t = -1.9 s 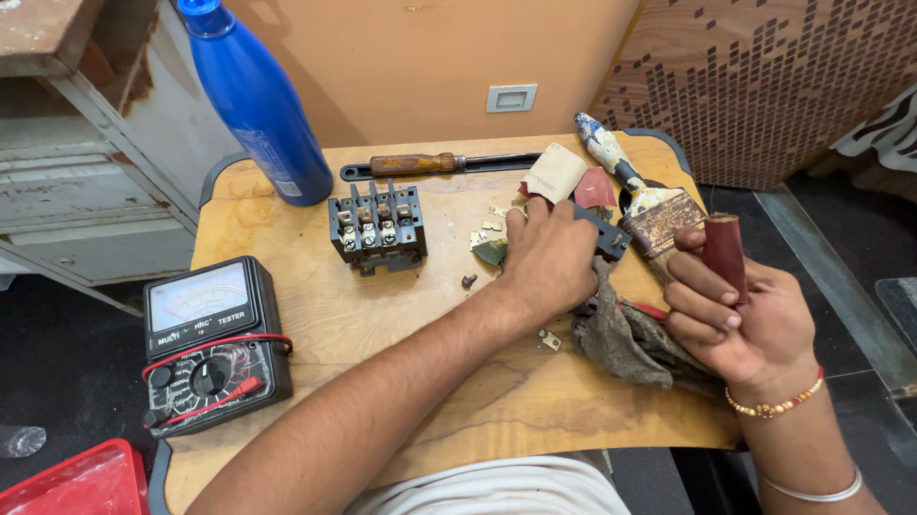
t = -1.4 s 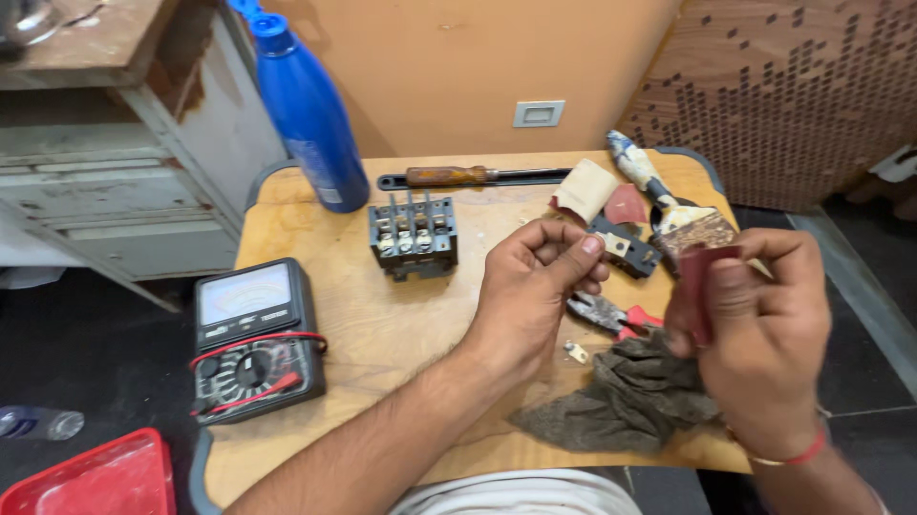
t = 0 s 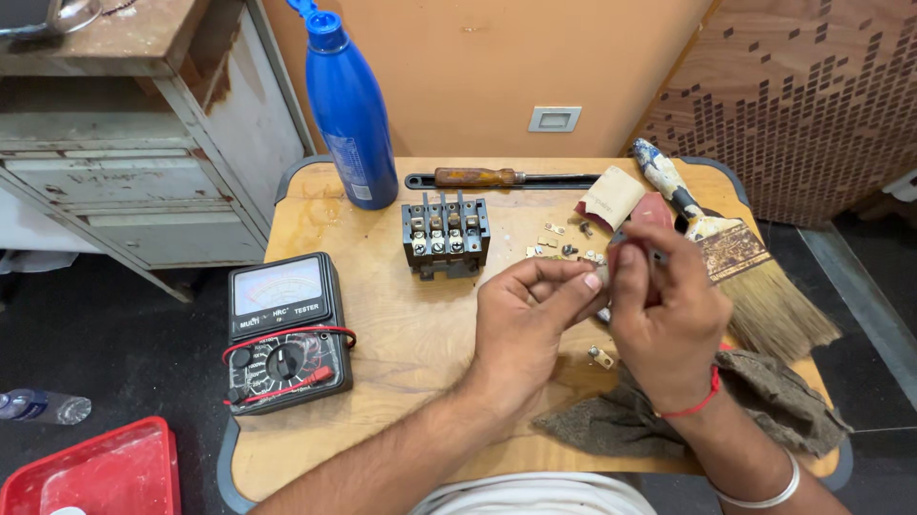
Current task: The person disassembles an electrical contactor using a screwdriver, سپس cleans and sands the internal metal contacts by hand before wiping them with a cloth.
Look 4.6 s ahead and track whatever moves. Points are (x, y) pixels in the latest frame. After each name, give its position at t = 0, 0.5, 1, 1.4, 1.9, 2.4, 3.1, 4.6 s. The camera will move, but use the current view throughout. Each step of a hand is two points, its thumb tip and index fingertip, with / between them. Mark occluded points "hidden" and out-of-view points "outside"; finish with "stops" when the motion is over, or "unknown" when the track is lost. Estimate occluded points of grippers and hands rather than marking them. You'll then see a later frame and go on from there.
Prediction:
folded red sandpaper: (619, 265) (650, 280) (645, 273) (648, 275) (651, 277) (653, 278) (644, 294) (648, 297)
left hand: (589, 278)/(592, 269) (594, 288)/(593, 282) (589, 287)/(587, 278) (581, 287)/(581, 280) (588, 296)/(588, 285) (589, 290)/(586, 278) (585, 291)/(542, 297) (588, 289)/(550, 317)
right hand: (628, 255)/(639, 236) (622, 257)/(632, 240) (617, 252)/(628, 240) (609, 267)/(624, 259) (615, 262)/(625, 252) (625, 260)/(640, 252) (615, 272)/(635, 267) (623, 275)/(645, 270)

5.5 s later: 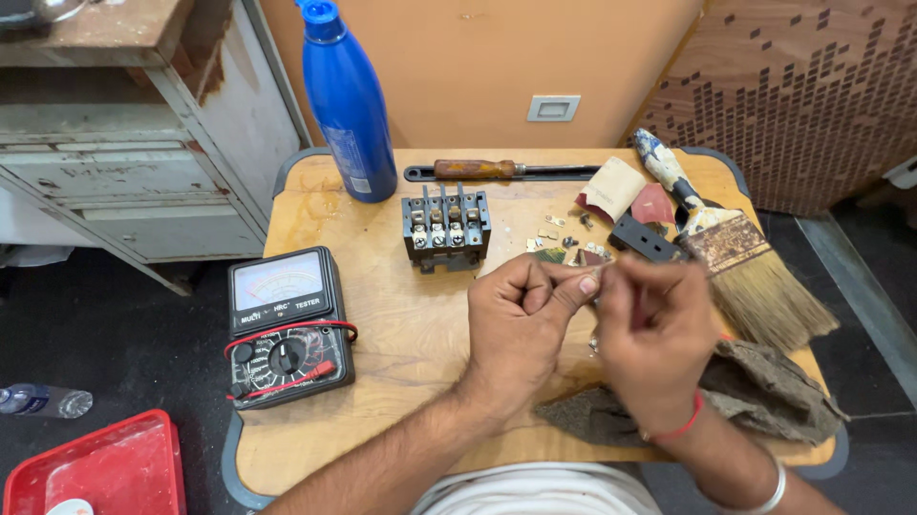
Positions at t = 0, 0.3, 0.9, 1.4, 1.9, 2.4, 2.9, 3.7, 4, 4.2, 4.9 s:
folded red sandpaper: (638, 303) (634, 310) (650, 284) (646, 281) (664, 289) (685, 297) (646, 290) (657, 286) (646, 294) (649, 279) (625, 285)
small flat metal contact: (598, 276) (597, 281) (603, 277) (596, 274) (621, 276) (617, 277) (603, 268) hidden hidden hidden (592, 279)
left hand: (585, 282)/(539, 312) (591, 283)/(540, 311) (586, 283)/(541, 309) (582, 279)/(534, 309) (596, 285)/(548, 325) (603, 273)/(588, 287) (593, 282)/(592, 263) (596, 302)/(602, 284) (587, 302)/(592, 281) (588, 311)/(599, 292) (578, 288)/(576, 271)
right hand: (620, 266)/(638, 260) (614, 258)/(639, 256) (619, 260)/(644, 260) (613, 271)/(634, 272) (649, 243)/(672, 236) (636, 283)/(651, 272) (664, 267)/(663, 242) (633, 259)/(644, 250) (626, 264)/(633, 250) (625, 260)/(635, 246) (633, 272)/(611, 283)

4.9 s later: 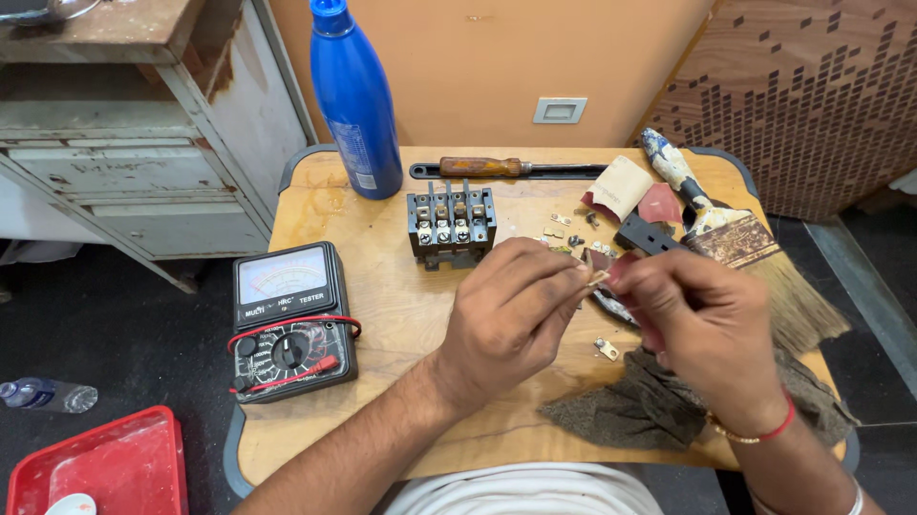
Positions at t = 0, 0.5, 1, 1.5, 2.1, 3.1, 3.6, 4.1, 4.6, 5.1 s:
folded red sandpaper: (630, 286) (638, 307) (597, 295) (597, 284) (597, 272) (614, 273) (622, 273) (622, 272) (613, 275) (603, 295)
small flat metal contact: (598, 279) (604, 276) (584, 273) (584, 280) (581, 285) (594, 283) (581, 276) (583, 279) (582, 279) (569, 287)
left hand: (584, 288)/(582, 271) (586, 274)/(594, 266) (577, 282)/(588, 278) (579, 291)/(586, 284) (580, 296)/(589, 291) (571, 293)/(581, 297) (570, 289)/(581, 287) (574, 297)/(582, 288) (574, 297)/(582, 292) (561, 287)/(572, 286)
right hand: (639, 274)/(617, 284) (627, 274)/(617, 282) (605, 276)/(598, 253) (606, 275)/(605, 254) (600, 283)/(603, 260) (620, 277)/(619, 257) (592, 285)/(596, 251) (598, 289)/(598, 262) (595, 293)/(595, 268) (583, 296)/(580, 273)

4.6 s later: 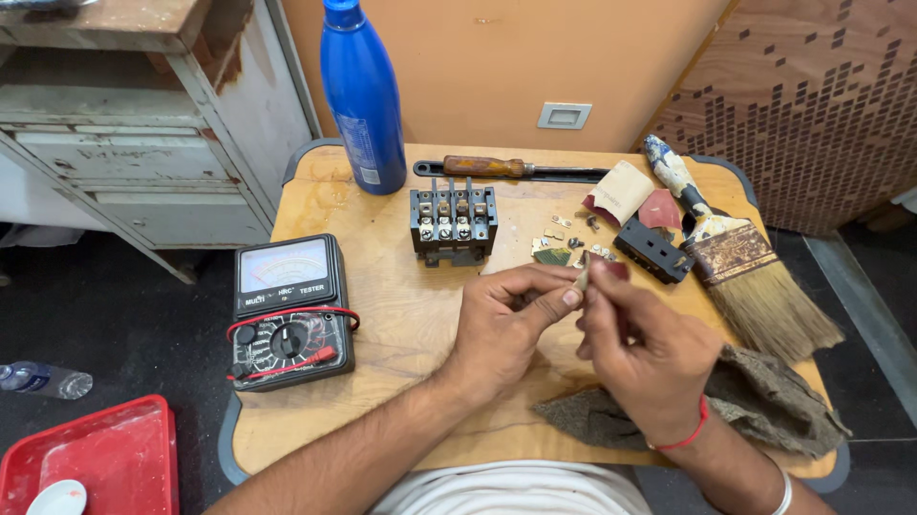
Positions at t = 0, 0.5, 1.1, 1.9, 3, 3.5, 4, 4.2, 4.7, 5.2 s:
folded red sandpaper: (613, 276) (603, 295) (609, 301) (610, 274) (625, 266) (616, 276) (611, 301) (612, 293) (616, 297) (602, 280)
right hand: (595, 293)/(595, 268) (583, 296)/(581, 273) (582, 293)/(582, 272) (592, 283)/(598, 261) (598, 282)/(605, 258) (597, 289)/(600, 268) (591, 293)/(597, 274) (593, 289)/(601, 270) (621, 284)/(611, 266) (590, 286)/(591, 269)

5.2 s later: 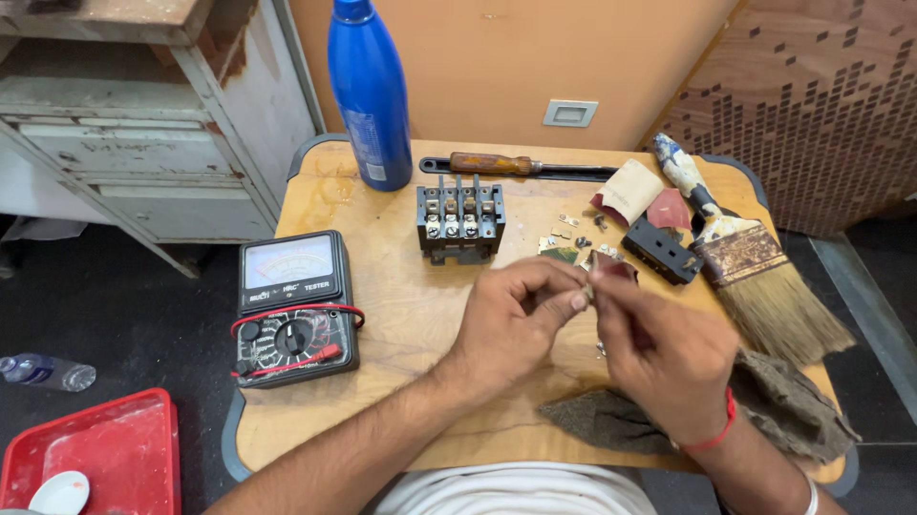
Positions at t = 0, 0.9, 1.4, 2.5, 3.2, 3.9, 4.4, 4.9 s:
folded red sandpaper: (616, 282) (614, 279) (611, 310) (652, 277) (628, 269) (624, 286) (624, 293) (624, 307)
small flat metal contact: (587, 290) (587, 286) (600, 268) (609, 291) (593, 281) stops
left hand: (581, 300)/(586, 303) (580, 296)/(588, 294) (583, 290)/(588, 285) (593, 298)/(593, 306) (579, 287)/(585, 294) stops
right hand: (604, 287)/(606, 270) (604, 294)/(604, 276) (614, 285)/(608, 274) (662, 269)/(642, 265) (608, 287)/(607, 262) (610, 292)/(611, 275) stops

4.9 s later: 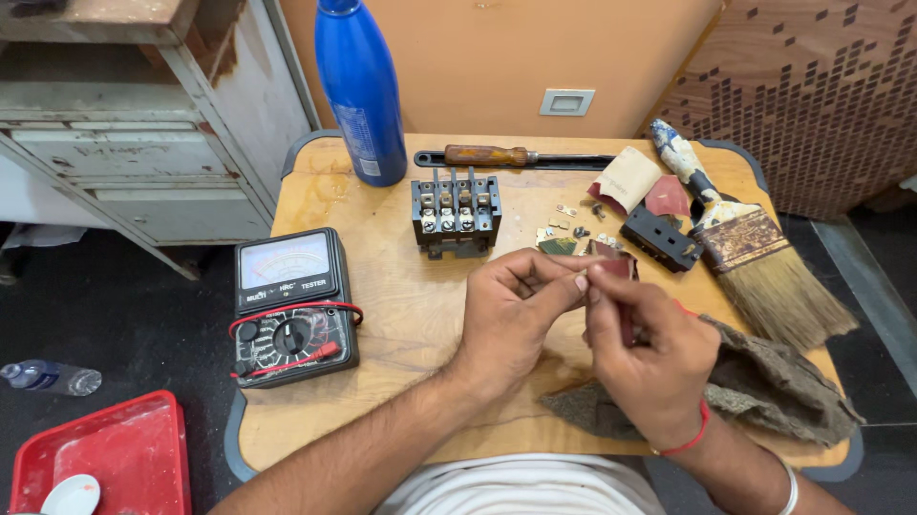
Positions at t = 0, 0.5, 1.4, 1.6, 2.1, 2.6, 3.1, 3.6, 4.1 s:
folded red sandpaper: (618, 293) (619, 269) (639, 245) (626, 255) (637, 263) (624, 289) (609, 297) (614, 306) (621, 277)
left hand: (579, 279)/(582, 285) (574, 274)/(575, 282) (579, 285)/(573, 275) (588, 295)/(586, 278) (582, 283)/(588, 263) (578, 291)/(576, 274) (587, 301)/(586, 287) (583, 298)/(579, 284) (575, 282)/(569, 275)
right hand: (602, 278)/(603, 262) (604, 278)/(611, 262) (645, 253)/(633, 236) (623, 274)/(615, 254) (639, 268)/(629, 249) (610, 288)/(609, 264) (607, 283)/(603, 266) (602, 287)/(600, 272) (628, 253)/(619, 242)

